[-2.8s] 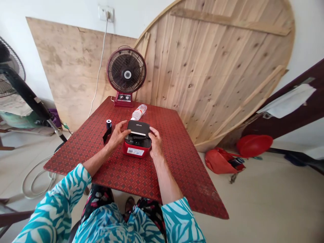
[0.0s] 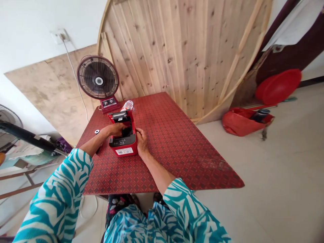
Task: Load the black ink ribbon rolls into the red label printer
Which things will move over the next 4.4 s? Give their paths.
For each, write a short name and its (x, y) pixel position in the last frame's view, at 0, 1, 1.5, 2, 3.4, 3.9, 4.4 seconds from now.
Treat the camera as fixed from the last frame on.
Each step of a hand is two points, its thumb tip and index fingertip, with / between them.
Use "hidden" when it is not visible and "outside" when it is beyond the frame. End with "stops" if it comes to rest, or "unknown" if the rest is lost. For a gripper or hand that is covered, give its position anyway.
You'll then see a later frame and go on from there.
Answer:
black ink ribbon roll: (97, 133) (98, 135) (99, 135) (98, 136) (112, 159) (106, 148) (112, 137)
black ink ribbon roll: (125, 130) (109, 127) stops
left hand: (122, 133)/(126, 131) (111, 129)/(109, 125) (100, 138)/(99, 132) (93, 136)/(102, 130) (107, 163)/(122, 155) (109, 153)/(111, 143) (112, 142)/(117, 133)

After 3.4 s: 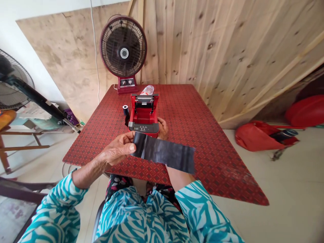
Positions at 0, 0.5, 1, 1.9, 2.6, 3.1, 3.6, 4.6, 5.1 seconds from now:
black ink ribbon roll: (138, 144) (131, 130) (138, 120) hidden (146, 121) hidden hidden hidden hidden
left hand: (136, 149)/(146, 142) (134, 136)/(134, 126) (137, 125)/(141, 116) (146, 119)/(149, 119) (144, 129)/(146, 129) (142, 137)/(147, 134) (143, 141)/(148, 136) (133, 123)/(133, 113) (132, 126)/(133, 112)
right hand: (158, 122)/(155, 118) (158, 122)/(155, 117) (157, 122)/(154, 117) (157, 121)/(154, 117) (157, 121)/(154, 117) (160, 108)/(158, 106) (157, 116)/(156, 114) (158, 118)/(160, 113) (160, 122)/(159, 120)

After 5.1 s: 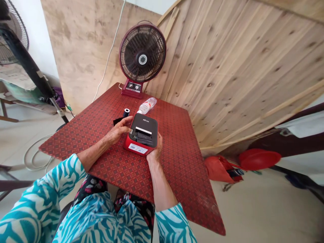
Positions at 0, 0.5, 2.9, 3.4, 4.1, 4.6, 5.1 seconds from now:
red label printer with black lid: (142, 136) (142, 136) (140, 133) (139, 132) stops
black ink ribbon roll: hidden (143, 125) (109, 111) stops
black ink ribbon roll: (126, 113) (126, 113) (126, 113) (127, 112) (140, 118) (146, 124) (148, 124)
left hand: (131, 131)/(135, 117) (131, 131)/(135, 118) (109, 112)/(110, 106) (125, 113)/(128, 110) (132, 113)/(136, 105) (144, 127)/(148, 124) (145, 127)/(147, 123)

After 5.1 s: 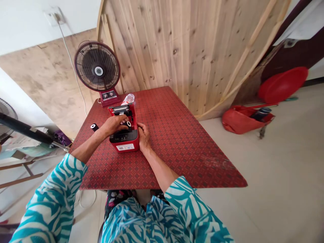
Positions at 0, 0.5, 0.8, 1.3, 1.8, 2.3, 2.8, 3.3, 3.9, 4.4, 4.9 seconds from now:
black ink ribbon roll: (126, 124) (126, 125) (125, 129) (124, 130) (124, 131) hidden hidden hidden hidden hidden hidden
left hand: (127, 127)/(128, 123) (128, 129)/(130, 127) (123, 135)/(123, 129) (123, 142)/(123, 139) (121, 149)/(123, 147) (122, 149)/(126, 148) (122, 149)/(124, 149) (104, 134)/(108, 129) (116, 131)/(114, 122) (113, 137)/(114, 124) (114, 137)/(114, 124)
right hand: (139, 127)/(136, 124) (139, 127)/(136, 124) (139, 127)/(136, 124) (140, 128)/(137, 124) (139, 128)/(137, 125) (138, 108)/(136, 105) (133, 104)/(131, 107) (136, 123)/(137, 121) (136, 124)/(136, 117) (140, 126)/(138, 123) (140, 126)/(139, 125)

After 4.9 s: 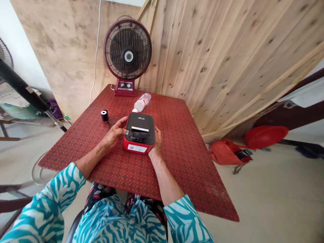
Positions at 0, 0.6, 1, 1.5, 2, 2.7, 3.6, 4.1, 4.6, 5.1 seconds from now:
red label printer with black lid: (139, 134) (138, 132) (136, 131) (135, 130) (134, 132) (136, 133) (136, 132) (135, 131) stops
black ink ribbon roll: (104, 115) (104, 115) (104, 115) (104, 115) (104, 115) hidden (104, 114) (116, 111) (135, 124) (137, 127)
black ink ribbon roll: hidden (141, 120) (142, 121) (140, 120) (118, 103) (115, 109) stops
left hand: (127, 132)/(129, 118) (126, 129)/(127, 125) (141, 127)/(143, 126) (138, 125)/(141, 123) (116, 109)/(113, 100) (115, 111)/(113, 106) (104, 114)/(105, 109) (119, 115)/(117, 108) (137, 127)/(140, 123) (140, 124)/(139, 124)

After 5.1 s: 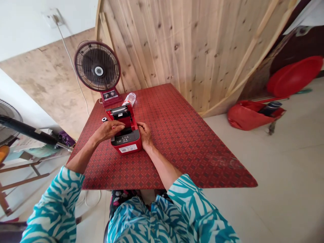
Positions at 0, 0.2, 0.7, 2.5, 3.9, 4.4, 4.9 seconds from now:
left hand: (125, 127)/(126, 127) (123, 134)/(126, 135) (124, 136)/(126, 136) (122, 149)/(127, 145) (113, 135)/(115, 128) (115, 139)/(115, 129) (115, 138)/(115, 126)
right hand: (140, 127)/(136, 124) (140, 127)/(136, 124) (140, 127)/(136, 125) (135, 107)/(131, 111) (137, 124)/(136, 119) (140, 124)/(138, 120) (141, 124)/(138, 120)

